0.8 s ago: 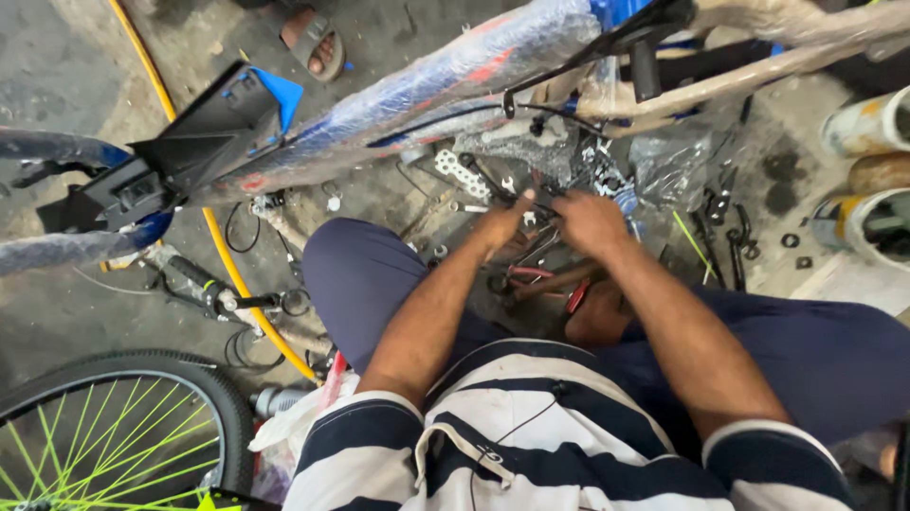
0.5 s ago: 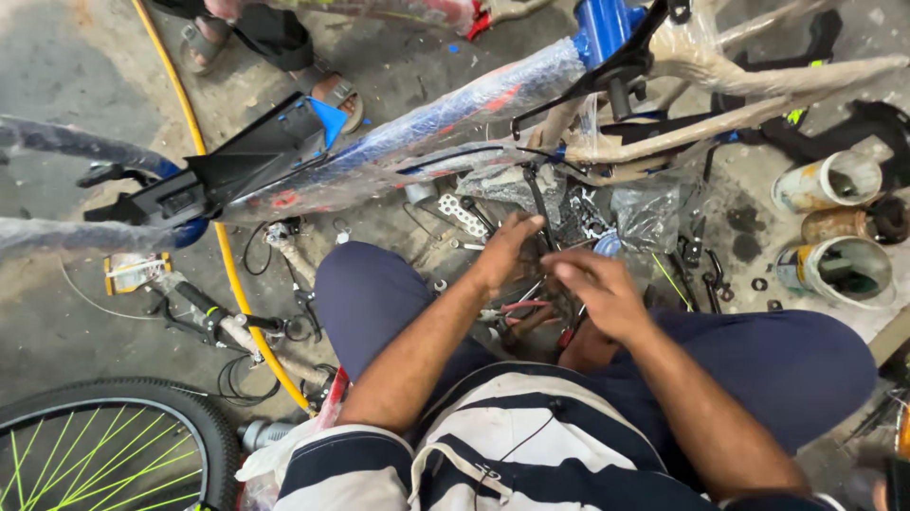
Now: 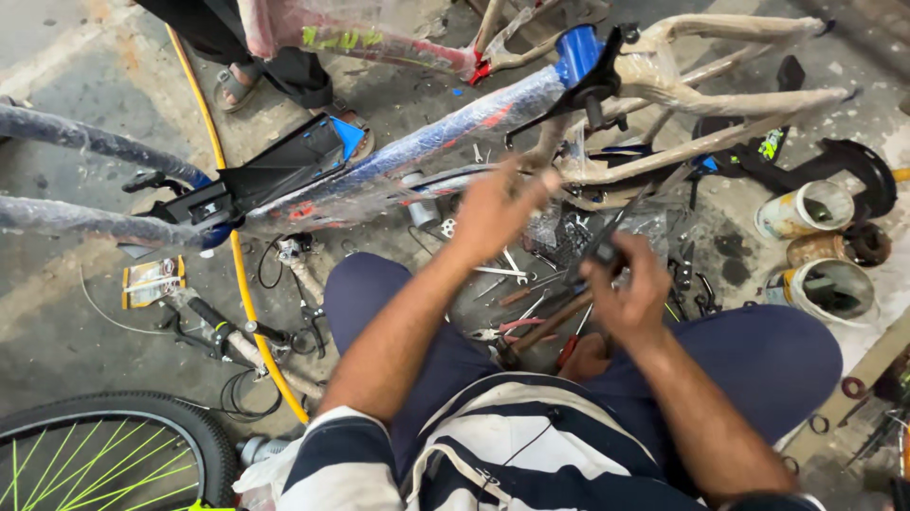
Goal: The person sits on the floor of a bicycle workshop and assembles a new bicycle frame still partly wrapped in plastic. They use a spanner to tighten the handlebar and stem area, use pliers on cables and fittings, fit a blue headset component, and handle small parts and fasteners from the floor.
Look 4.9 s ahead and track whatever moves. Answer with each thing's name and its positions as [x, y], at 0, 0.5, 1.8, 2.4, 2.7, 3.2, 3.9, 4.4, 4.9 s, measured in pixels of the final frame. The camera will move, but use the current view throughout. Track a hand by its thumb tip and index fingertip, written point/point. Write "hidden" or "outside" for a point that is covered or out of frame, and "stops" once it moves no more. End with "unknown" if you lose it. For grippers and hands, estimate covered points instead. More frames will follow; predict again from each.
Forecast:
dark metal bearing cup: hidden hidden hidden [479, 252] [479, 252] [479, 252] [444, 248] [457, 266] [451, 277]
left hand: [549, 183]/[531, 165] [503, 101]/[486, 96] [429, 133]/[424, 109] [491, 102]/[473, 102] [496, 102]/[473, 103] [498, 102]/[473, 97] [465, 250]/[455, 250] [470, 276]/[460, 270] [459, 289]/[450, 275]
right hand: [587, 258]/[615, 238] [562, 115]/[604, 106] [651, 224]/[657, 180] [609, 166]/[584, 132] [592, 172]/[591, 130] [559, 219]/[598, 174] [540, 266]/[550, 224] [702, 346]/[749, 342] [670, 466]/[706, 468]

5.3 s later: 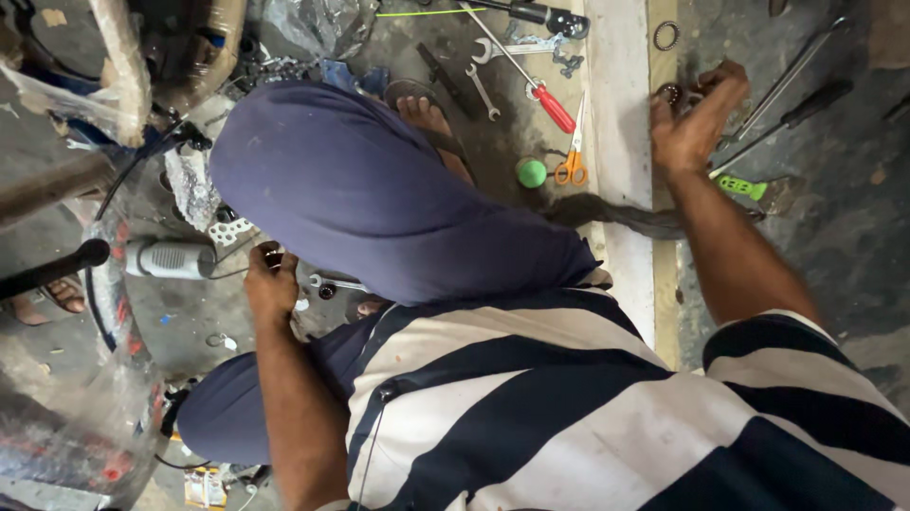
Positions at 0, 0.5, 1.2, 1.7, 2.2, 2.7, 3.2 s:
dark metal bearing cup: [272, 258] [197, 313] [344, 180] [338, 184] [344, 188] [332, 189] [325, 190]
small caged ball bearing ring: [670, 95] [556, 73] [298, 235] [289, 250] [296, 244] [291, 237] [274, 248]
left hand: [290, 253]/[274, 247] [220, 274]/[213, 269] [340, 219]/[324, 155] [339, 225]/[316, 162] [342, 231]/[310, 181] [340, 224]/[300, 195] [342, 225]/[296, 198]
right hand: [660, 107]/[704, 80] [560, 96]/[613, 44] [415, 237]/[367, 192] [405, 204]/[367, 184] [404, 231]/[360, 197] [394, 208]/[350, 186] [406, 231]/[357, 184]

